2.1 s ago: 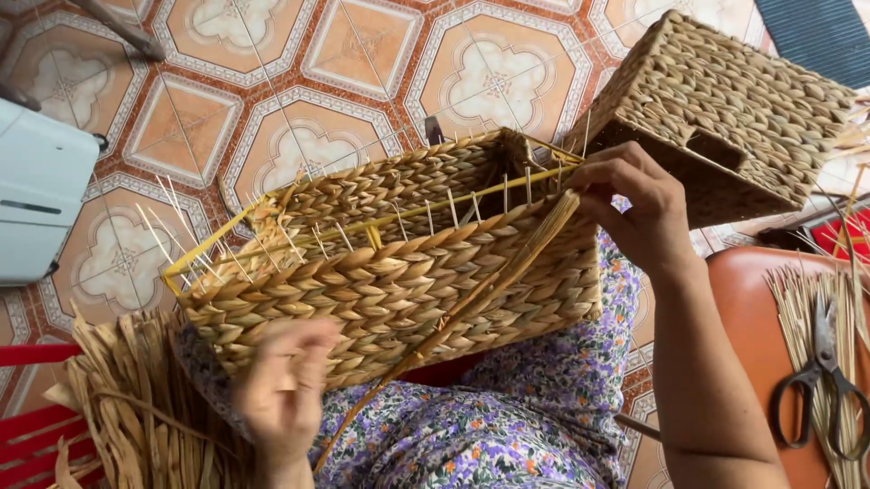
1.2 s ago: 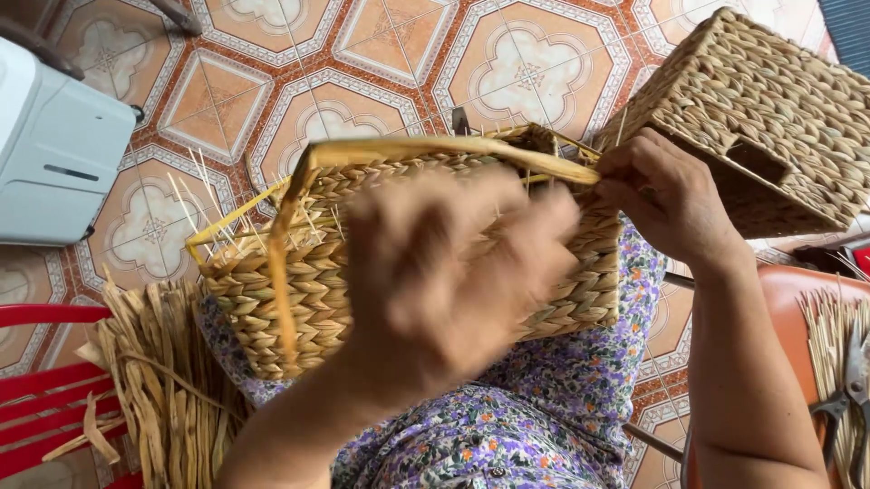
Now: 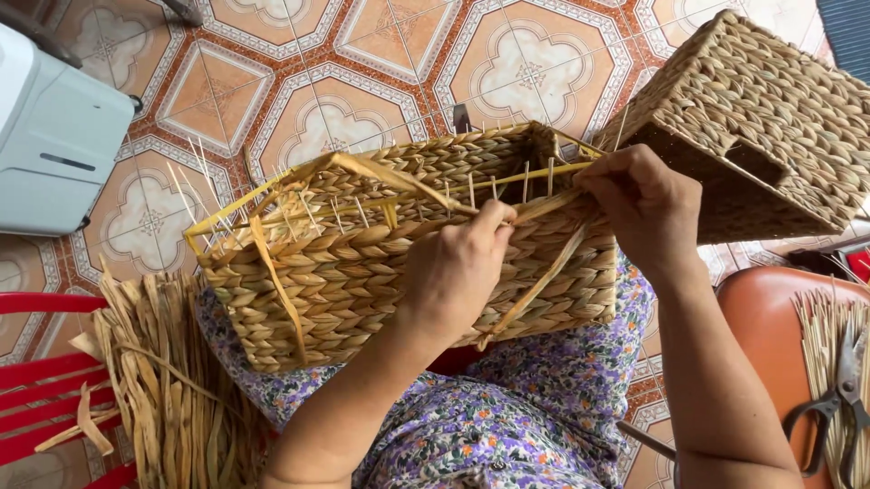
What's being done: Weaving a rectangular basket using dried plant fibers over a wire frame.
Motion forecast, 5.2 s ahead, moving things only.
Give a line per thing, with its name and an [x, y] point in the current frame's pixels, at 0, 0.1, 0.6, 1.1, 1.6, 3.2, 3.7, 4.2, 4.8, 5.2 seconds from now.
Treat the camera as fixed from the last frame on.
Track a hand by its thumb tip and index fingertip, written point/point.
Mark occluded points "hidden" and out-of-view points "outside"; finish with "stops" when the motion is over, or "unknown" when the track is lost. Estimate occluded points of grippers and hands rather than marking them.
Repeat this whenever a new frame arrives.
unfinished woven basket with yellow wire frame: [405, 251] [401, 253] [397, 256] [400, 257] [401, 257] hidden hidden [500, 210] [407, 266] [408, 264]
long golden fiber strand with tapered tip: [347, 163] [335, 179] [325, 162] [336, 157] [347, 193] hidden hidden [491, 260] [369, 345] hidden
long flat tan fiber strand: hidden hidden hidden hidden hidden hidden [87, 391] [180, 364] [328, 321] [353, 306]
left hand: [512, 226]/[504, 215] [548, 244]/[525, 194] [508, 227]/[494, 207] [563, 188]/[551, 188] [494, 235]/[475, 228] [179, 296]/[167, 296] outside outside [548, 227]/[548, 214] [555, 222]/[553, 196]
right hand: [590, 173]/[596, 172] [590, 174]/[595, 170] [559, 201]/[553, 178] [578, 182]/[578, 175] [557, 198]/[557, 188] unknown

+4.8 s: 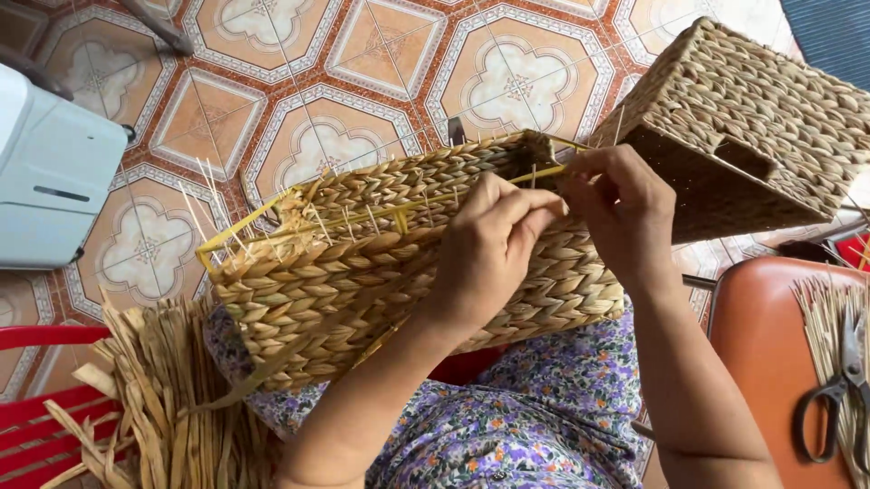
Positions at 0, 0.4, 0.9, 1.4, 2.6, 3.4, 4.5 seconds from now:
long golden fiber strand with tapered tip: [381, 342] hidden hidden hidden [358, 259] hidden [478, 244]
long flat tan fiber strand: [340, 319] [364, 304] [371, 297] [513, 205] [518, 218] [485, 217] [326, 306]
left hand: [553, 212]/[552, 199] [557, 208]/[554, 183] [530, 198]/[538, 181] [506, 220]/[508, 215] [501, 230]/[479, 227] [481, 234]/[466, 215] [460, 232]/[454, 211]
right hand: [568, 181]/[573, 167] [582, 223]/[594, 216] [565, 168]/[571, 161] [549, 195]/[546, 170] [535, 178]/[539, 173] [510, 219]/[499, 196] [502, 221]/[494, 203]

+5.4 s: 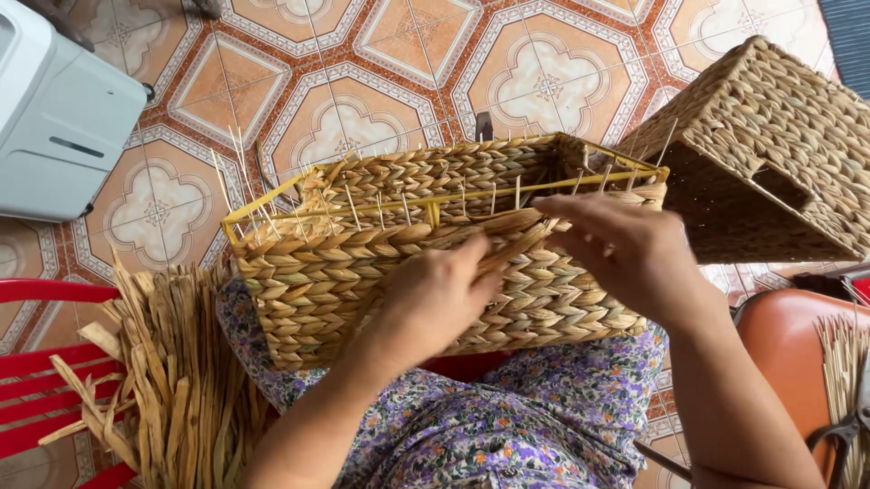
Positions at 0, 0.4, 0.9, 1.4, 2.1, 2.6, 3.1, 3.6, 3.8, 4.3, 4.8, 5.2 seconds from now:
long golden fiber strand with tapered tip: [510, 251] [360, 266] [572, 311] [555, 326] [386, 161] [407, 176] [377, 227] [332, 277] [338, 283] [299, 309] [374, 322] [429, 332]
long flat tan fiber strand: [374, 302] hidden hidden hidden [507, 238] [465, 291] [424, 342] [473, 291] [460, 295] [433, 306] [415, 317] [312, 257]
left hand: [496, 275]/[483, 270] [472, 202]/[494, 203] [539, 236]/[526, 224] [543, 265]/[527, 202] [496, 238]/[501, 222] [532, 245]/[525, 231] [452, 269]/[450, 254] [478, 343]/[440, 251] [502, 244]/[515, 211] [502, 220]/[521, 187] [514, 260]/[508, 230] [246, 242]/[273, 213]
right hand: [556, 225]/[551, 195] [527, 216]/[532, 200] [539, 202]/[535, 189] [531, 228]/[526, 200] [529, 202]/[528, 195] [531, 205]/[526, 193] [533, 199]/[537, 192] [590, 177]/[581, 168] [548, 219]/[540, 194] [536, 211]/[538, 197] [519, 214]/[510, 199] [514, 208]/[516, 200]

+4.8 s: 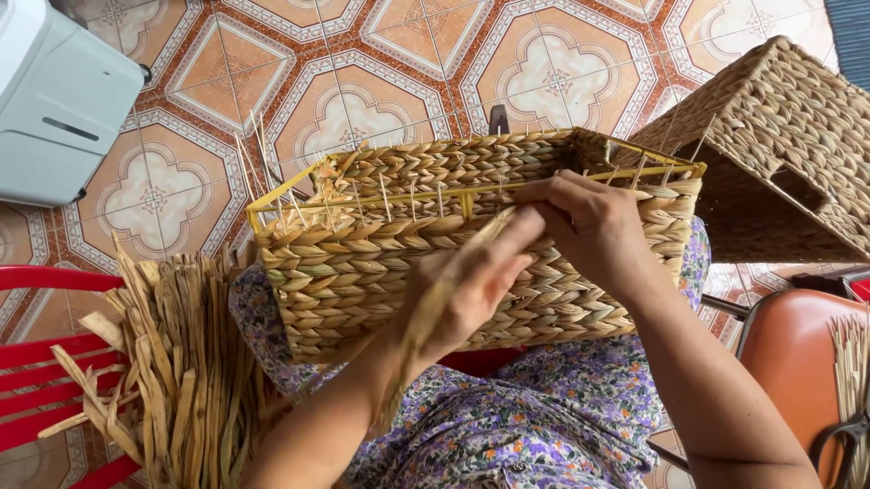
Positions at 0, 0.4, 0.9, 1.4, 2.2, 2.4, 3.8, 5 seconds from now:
long golden fiber strand with tapered tip: [383, 317] [440, 328] [366, 414] [337, 261] [435, 225] [338, 274] [435, 325] [431, 277]
long flat tan fiber strand: [428, 312] [324, 249] [346, 284] [377, 296] [422, 313] hidden [351, 183] [356, 373]
left hand: [529, 257]/[526, 226] [256, 233]/[284, 203] [487, 246]/[498, 201] [485, 203]/[484, 229] [416, 234]/[416, 232] [495, 285]/[483, 212] [417, 175]/[426, 149] [492, 219]/[488, 192]
right hand: [532, 210]/[523, 195] [527, 205]/[529, 197] [546, 223]/[537, 198] [522, 208]/[524, 191] [514, 202]/[519, 198] [514, 195]/[518, 185] [524, 231]/[485, 203] [484, 187]/[480, 194]

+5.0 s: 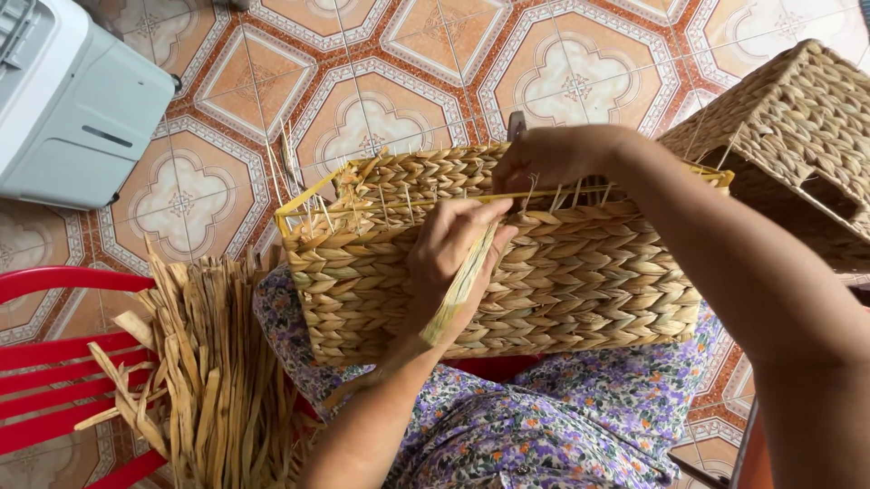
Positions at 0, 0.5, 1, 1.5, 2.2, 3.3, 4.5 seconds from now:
unfinished woven basket with yellow wire frame: [496, 253] [501, 251] [502, 248] [501, 248] [507, 252] [504, 259] [531, 260]
long golden fiber strand with tapered tip: [455, 292] [434, 296] [415, 289] [485, 279] stops
long flat tan fiber strand: [374, 380] [430, 283] [474, 208] [507, 150] [494, 199] [309, 295] [326, 334]
left hand: [511, 230]/[508, 204] [510, 228]/[499, 213] [506, 226]/[496, 211] [479, 222]/[473, 199] [484, 208]/[476, 203] [141, 341]/[169, 357] [514, 390]/[472, 305]
right hand: [501, 196]/[497, 202] [501, 200]/[471, 188] [523, 167]/[498, 141] [569, 116]/[579, 128] [494, 190]/[480, 191] [552, 241]/[541, 240] [728, 245]/[726, 222]

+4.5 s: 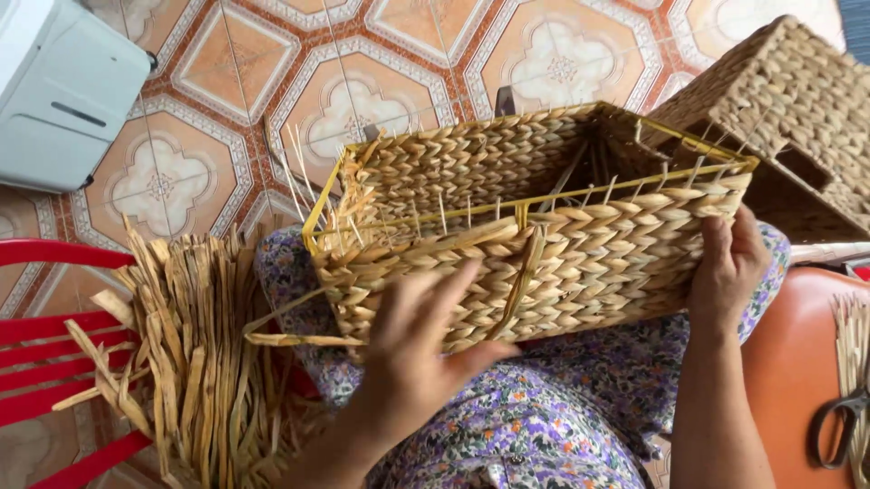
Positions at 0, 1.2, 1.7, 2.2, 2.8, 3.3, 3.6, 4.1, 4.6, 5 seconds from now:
unfinished woven basket with yellow wire frame: [523, 231] [528, 229] [531, 225] [528, 228] [532, 224] [537, 220] [537, 221] [538, 219] [537, 224] [536, 226]
long golden fiber strand with tapered tip: [517, 292] hidden [356, 240] [344, 246] [403, 243] [451, 241] [478, 240] [410, 292] [431, 247] [482, 159]
long flat tan fiber strand: [319, 291] [305, 267] [428, 249] [428, 281] [493, 278] [485, 269] [489, 263] [353, 235] [375, 245] [393, 254]
left hand: [510, 348]/[469, 263] [504, 187]/[500, 185] [420, 230]/[411, 228] [435, 289]/[441, 290] [484, 196]/[483, 187] [478, 204]/[480, 208] [493, 228]/[486, 214] [346, 243]/[361, 224] [407, 254]/[422, 267] [469, 207]/[475, 185]
right hand: [717, 212]/[715, 192] [521, 191]/[525, 178] [504, 206]/[503, 202] [491, 233]/[478, 196] [507, 194]/[501, 181] [505, 183]/[503, 179] [507, 174]/[512, 169] [489, 192]/[492, 183] [473, 236]/[460, 203] [482, 201]/[482, 188]

